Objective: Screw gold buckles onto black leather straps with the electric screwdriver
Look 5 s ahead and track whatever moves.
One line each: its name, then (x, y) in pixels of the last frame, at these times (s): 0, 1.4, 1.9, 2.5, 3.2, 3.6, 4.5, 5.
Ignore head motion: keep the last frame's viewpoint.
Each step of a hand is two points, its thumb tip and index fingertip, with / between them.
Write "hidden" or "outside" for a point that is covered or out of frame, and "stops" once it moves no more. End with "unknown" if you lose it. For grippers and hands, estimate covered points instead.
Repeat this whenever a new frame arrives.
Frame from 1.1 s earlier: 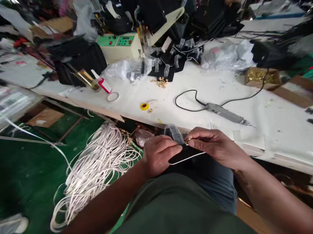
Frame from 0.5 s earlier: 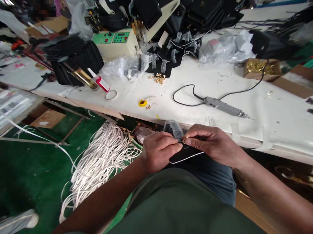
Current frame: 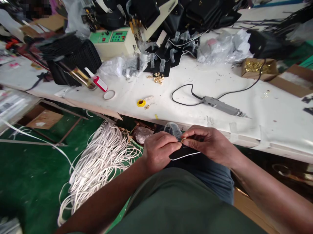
black and beige leather panel with wrapped handle: (182, 148) (183, 147) (181, 141) (184, 127) (182, 128) (180, 130) (181, 133) (183, 130)
left hand: (180, 147)/(184, 146) (182, 146)/(187, 147) (188, 122)/(190, 119) (190, 116)/(191, 112) (189, 118)/(189, 113) (188, 118)/(192, 109) (191, 115)/(193, 113) (191, 115)/(192, 113)
right hand: (183, 143)/(182, 141) (191, 146)/(185, 144) (194, 123)/(197, 126) (194, 116)/(194, 117) (194, 117)/(194, 118) (194, 117)/(193, 117) (196, 114)/(199, 111) (275, 99)/(273, 101)

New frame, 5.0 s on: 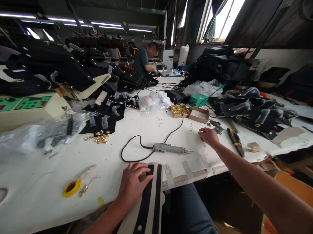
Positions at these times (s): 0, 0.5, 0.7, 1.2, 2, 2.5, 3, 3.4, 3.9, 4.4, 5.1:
black and beige leather panel with wrapped handle: (146, 205) (145, 212) (147, 215) (150, 212) (152, 216) (152, 218) (150, 213) (150, 210) (151, 212) (152, 216) (151, 217)
grey electric screwdriver: (170, 149) (170, 149) (170, 149) (170, 149) (170, 149) (170, 149) (170, 149) (166, 150) (168, 137) (155, 146) (155, 149)

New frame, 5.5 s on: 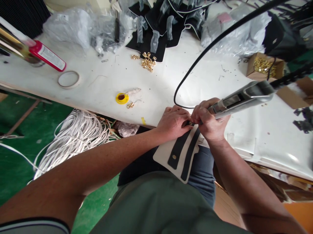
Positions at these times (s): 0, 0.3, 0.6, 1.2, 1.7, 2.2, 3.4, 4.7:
black and beige leather panel with wrapped handle: (178, 150) (178, 150) (177, 150) (178, 143) (182, 157) (185, 170) (187, 169) (184, 149)
grey electric screwdriver: (235, 102) (235, 102) (217, 104) (221, 106) (227, 111) stops
gold buckle: hidden hidden hidden hidden hidden (190, 150) (190, 151) (190, 164)
left hand: (190, 127)/(190, 123) (190, 127)/(190, 122) (190, 126)/(190, 120) (189, 127)/(185, 122) (192, 137)/(189, 127) (181, 149)/(183, 144) (185, 149)/(184, 147) (186, 149)/(183, 144)
right hand: (198, 109)/(204, 115) (199, 108)/(204, 116) (190, 109)/(197, 117) (220, 112)/(223, 106) (185, 160)/(184, 146) (199, 163)/(197, 150) (197, 150)/(192, 146) (191, 170)/(196, 162)

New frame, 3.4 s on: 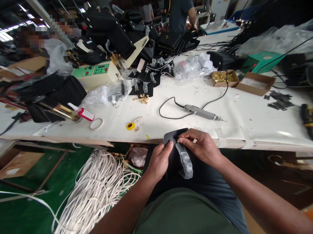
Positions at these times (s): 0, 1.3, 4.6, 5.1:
black and beige leather panel with wrapped handle: (180, 156) (172, 142) (188, 139) (269, 147)
gold buckle: (178, 142) (179, 150) (191, 152) (264, 168)
right hand: (180, 139)/(179, 139) (181, 155)/(183, 149) (203, 147)/(201, 138) (283, 141)/(260, 143)

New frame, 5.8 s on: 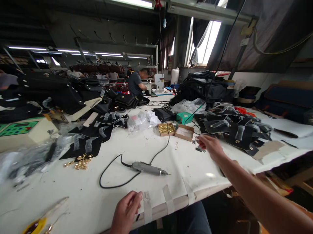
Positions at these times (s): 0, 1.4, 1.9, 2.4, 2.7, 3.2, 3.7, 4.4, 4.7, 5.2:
black and beige leather panel with wrapped handle: hidden hidden hidden (119, 140) (114, 142) (117, 140) outside outside outside outside
black and beige leather panel with wrapped handle: hidden (104, 136) (105, 125) (110, 170) stops
black and beige leather panel with wrapped handle: hidden (108, 122) (106, 118) (105, 148) stops
right hand: (197, 136)/(197, 140) (114, 128)/(109, 127) (118, 118)/(114, 115) (126, 149)/(121, 150) (120, 145)/(117, 140) (117, 137)/(117, 130) outside outside outside outside

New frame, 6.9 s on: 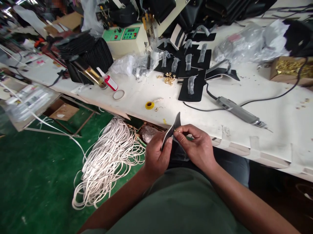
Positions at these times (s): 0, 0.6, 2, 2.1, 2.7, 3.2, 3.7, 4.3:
black and beige leather panel with wrapped handle: (174, 136) (177, 136) (209, 145) (208, 145) (209, 144) (210, 143) (202, 142) (205, 133)
left hand: (172, 139)/(176, 132) (178, 144)/(178, 129) (206, 121)/(207, 110) (206, 121)/(207, 110) (208, 126)/(209, 119) (208, 126)/(209, 120) (206, 122)/(210, 118) (204, 121)/(208, 117)
right hand: (176, 132)/(176, 135) (174, 142)/(176, 131) (213, 121)/(218, 124) (212, 121)/(217, 126) (212, 122)/(214, 126) (214, 120)/(216, 123) (219, 117)/(219, 114) outside

